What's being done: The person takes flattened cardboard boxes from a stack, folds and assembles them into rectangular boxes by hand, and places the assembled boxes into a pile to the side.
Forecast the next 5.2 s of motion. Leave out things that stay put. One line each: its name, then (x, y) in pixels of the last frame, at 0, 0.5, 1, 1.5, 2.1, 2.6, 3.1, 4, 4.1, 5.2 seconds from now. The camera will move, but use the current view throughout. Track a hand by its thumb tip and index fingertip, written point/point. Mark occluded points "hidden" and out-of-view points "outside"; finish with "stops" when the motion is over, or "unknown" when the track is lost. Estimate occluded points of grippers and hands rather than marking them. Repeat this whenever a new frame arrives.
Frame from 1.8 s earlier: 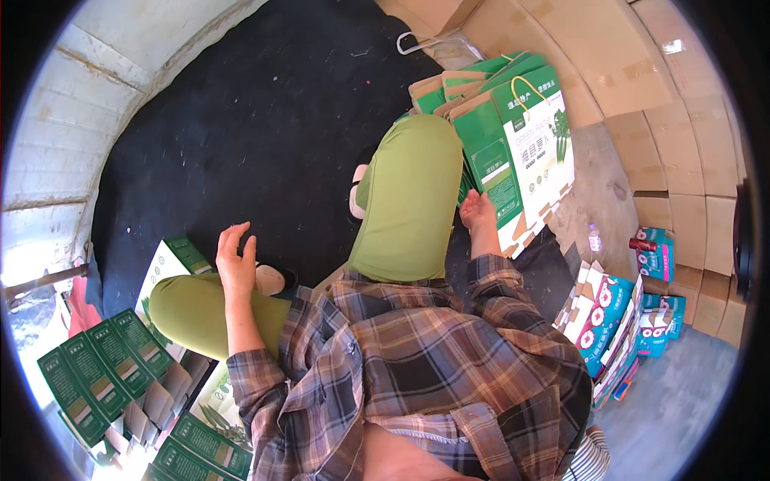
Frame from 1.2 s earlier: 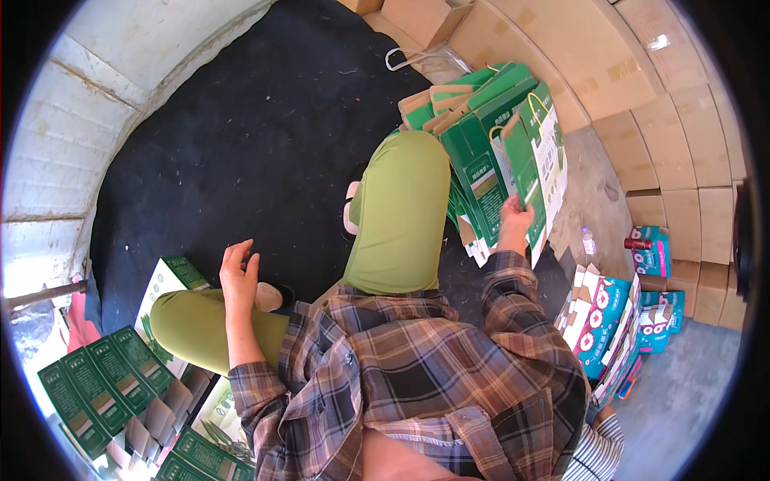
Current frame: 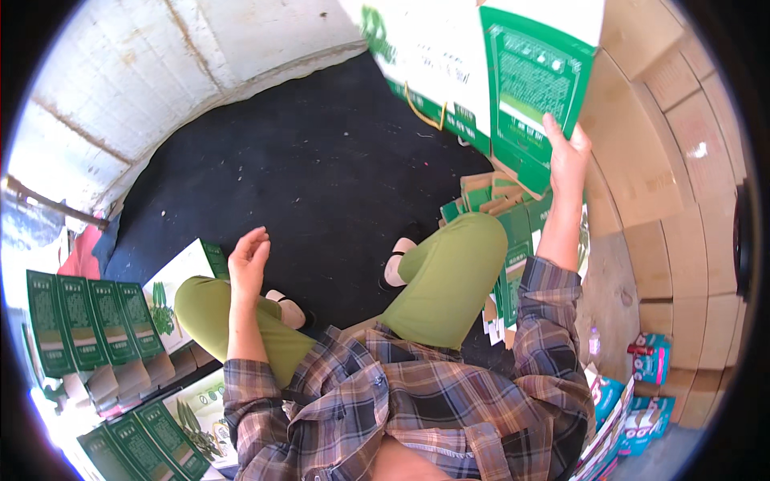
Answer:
green and white cardboard gift box: (481, 75) (313, 161) (316, 210) (321, 205) (312, 196) (313, 199) (314, 198) (314, 206) (315, 209) (322, 217)
left hand: (266, 241)/(263, 226) (199, 221)/(198, 211) (231, 234)/(225, 225) (229, 237)/(225, 228) (240, 235)/(221, 224) (276, 222)/(260, 190) (276, 222)/(260, 183) (266, 228)/(261, 211) (257, 222)/(251, 210) (283, 221)/(262, 199)
right hand: (547, 113)/(547, 101) (459, 124)/(452, 108) (403, 131)/(454, 105) (414, 138)/(457, 111) (409, 157)/(398, 122) (409, 159)/(399, 124) (391, 165)/(386, 128) (385, 180)/(373, 135) (387, 180)/(373, 146) (372, 190)/(373, 155)

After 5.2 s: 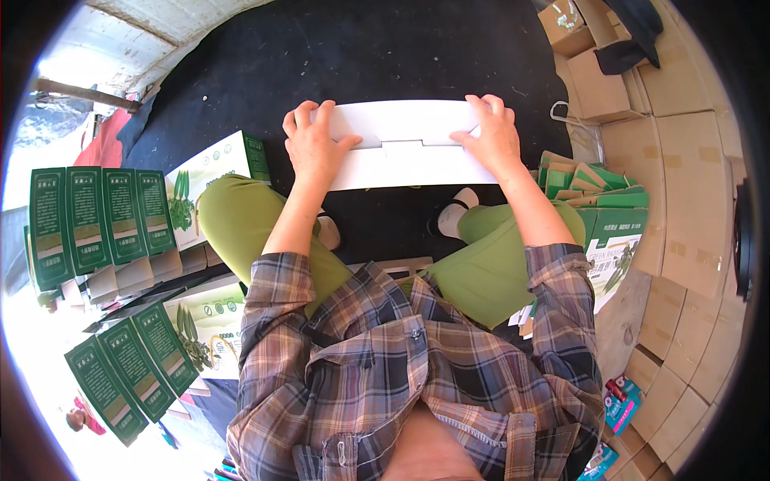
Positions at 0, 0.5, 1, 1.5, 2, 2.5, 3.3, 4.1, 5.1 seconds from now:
green and white cardboard gift box: (403, 144) (406, 180) (396, 128) (395, 141) (396, 142) (394, 143) (394, 144) (401, 138) (247, 57)
left hand: (352, 134)/(333, 103) (304, 131)/(320, 141) (288, 130)/(305, 134) (306, 143)/(305, 135) (323, 159)/(314, 133) (327, 145)/(314, 125) (345, 180)/(346, 139) (365, 178)/(366, 132) (259, 90)/(240, 88)
right hand: (460, 131)/(474, 96) (489, 122)/(477, 142) (503, 105)/(491, 108) (482, 141)/(477, 132) (477, 127)/(472, 122) (467, 155)/(471, 121) (463, 174)/(460, 133) (471, 173)/(460, 125) (514, 128)/(513, 105)

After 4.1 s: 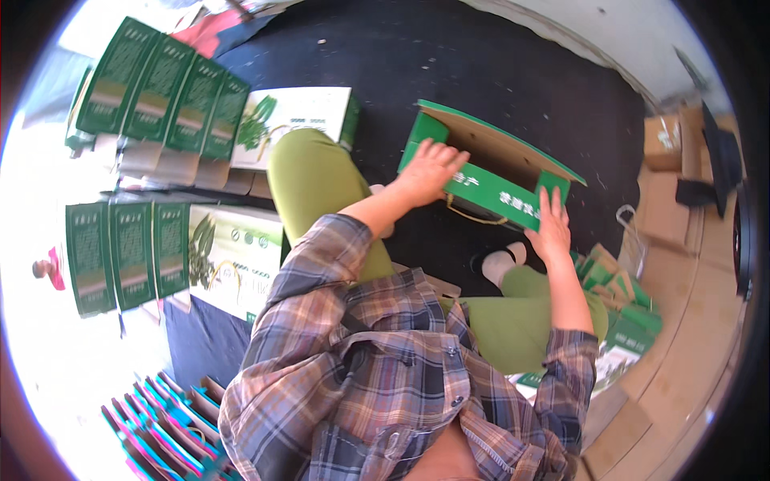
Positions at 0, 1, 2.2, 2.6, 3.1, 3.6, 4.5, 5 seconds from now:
green and white cardboard gift box: (491, 171) (418, 29) (270, 123) (271, 121) (261, 116) (271, 124) (263, 123) (263, 123)
green and white cardboard gift box: (616, 349) (616, 349) (616, 349) (616, 349) (616, 349) (616, 349) (583, 354) (595, 384)
left hand: (444, 191)/(467, 151) (403, 64)/(381, 52) (267, 149)/(278, 149) (263, 151)/(276, 150) (259, 146)/(273, 147) (258, 155)/(250, 160) (432, 153)/(445, 139) (438, 158)/(450, 145)
right hand: (534, 231)/(545, 186) (589, 210)/(596, 190) (571, 220)/(577, 198) (570, 221)/(575, 197) (557, 207)/(564, 188) (639, 265)/(642, 255) (556, 352)/(554, 343) (588, 393)/(588, 387)

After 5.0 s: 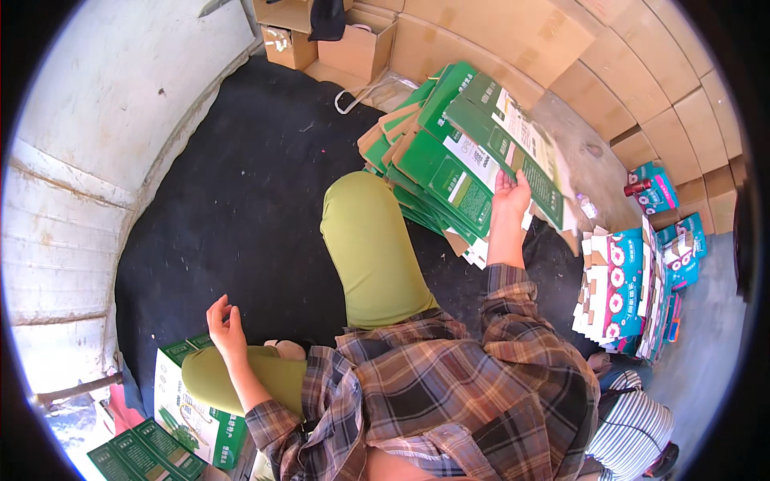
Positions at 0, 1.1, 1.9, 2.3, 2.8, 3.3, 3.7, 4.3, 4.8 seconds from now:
green and white cardboard gift box: (515, 156) (179, 159) (211, 273) (217, 264) (227, 260) (236, 264) (216, 241) (210, 270) (205, 278)
left hand: (233, 306)/(225, 293) (161, 308)/(150, 295) (205, 321)/(193, 312) (207, 322)/(195, 313) (231, 332)/(219, 328) (243, 328)/(232, 327) (219, 327)/(207, 323) (186, 332)/(186, 318) (177, 344)/(167, 345)
right hand: (521, 167)/(517, 165) (378, 69)/(366, 47) (267, 148)/(291, 91) (288, 153)/(294, 107) (290, 135)/(305, 92) (295, 117)/(295, 106) (287, 128)/(294, 94) (292, 148)/(276, 120) (291, 172)/(268, 150)

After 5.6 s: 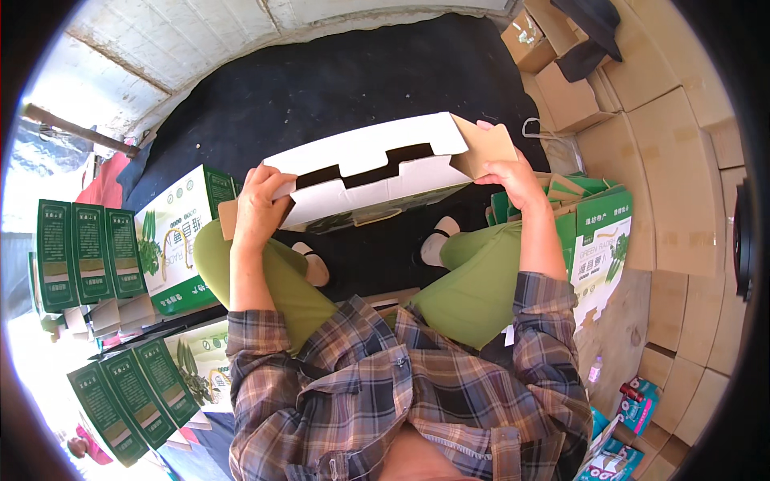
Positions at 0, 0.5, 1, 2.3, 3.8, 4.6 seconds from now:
green and white cardboard gift box: (375, 172) (362, 175) (356, 177) (363, 174) stops
left hand: (286, 189)/(291, 174) (291, 207)/(301, 186) (231, 216)/(211, 204) (329, 214)/(322, 183) (272, 182)/(277, 178) (274, 190)/(275, 157)
right hand: (489, 160)/(480, 122) (476, 159)/(474, 120) (452, 171)/(447, 153) (431, 188)/(429, 156) (458, 172)/(454, 168) (453, 174)/(453, 142)

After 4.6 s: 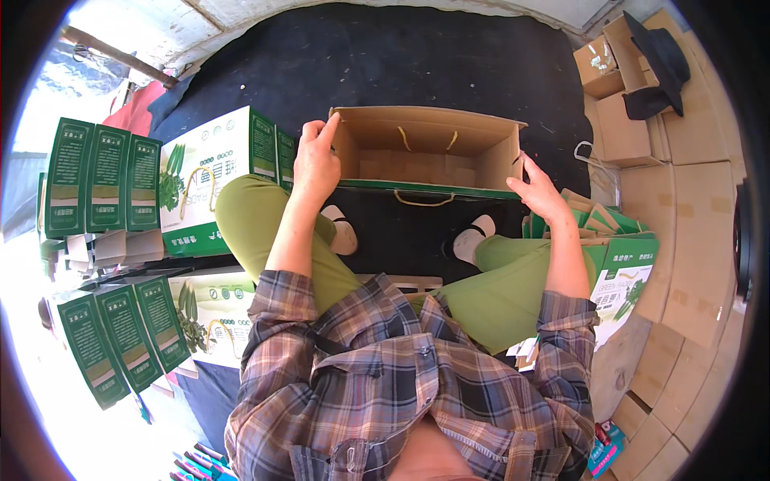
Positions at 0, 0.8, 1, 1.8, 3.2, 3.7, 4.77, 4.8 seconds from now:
green and white cardboard gift box: (425, 154) (424, 152) (426, 152) (428, 153) (429, 151) (425, 140) (179, 308) (184, 314)
left hand: (326, 146)/(336, 112) (333, 148)/(336, 104) (350, 162)/(353, 106) (366, 172)/(364, 134) (378, 173)/(383, 138) (399, 177)/(398, 137) (187, 373)/(186, 350) (193, 377)/(192, 355)
right hand: (511, 176)/(517, 145) (502, 176)/(512, 144) (498, 176)/(509, 146) (504, 148)/(503, 144) (490, 192)/(482, 148) (503, 163)/(507, 128) (503, 133)/(501, 116) (502, 134)/(499, 118)

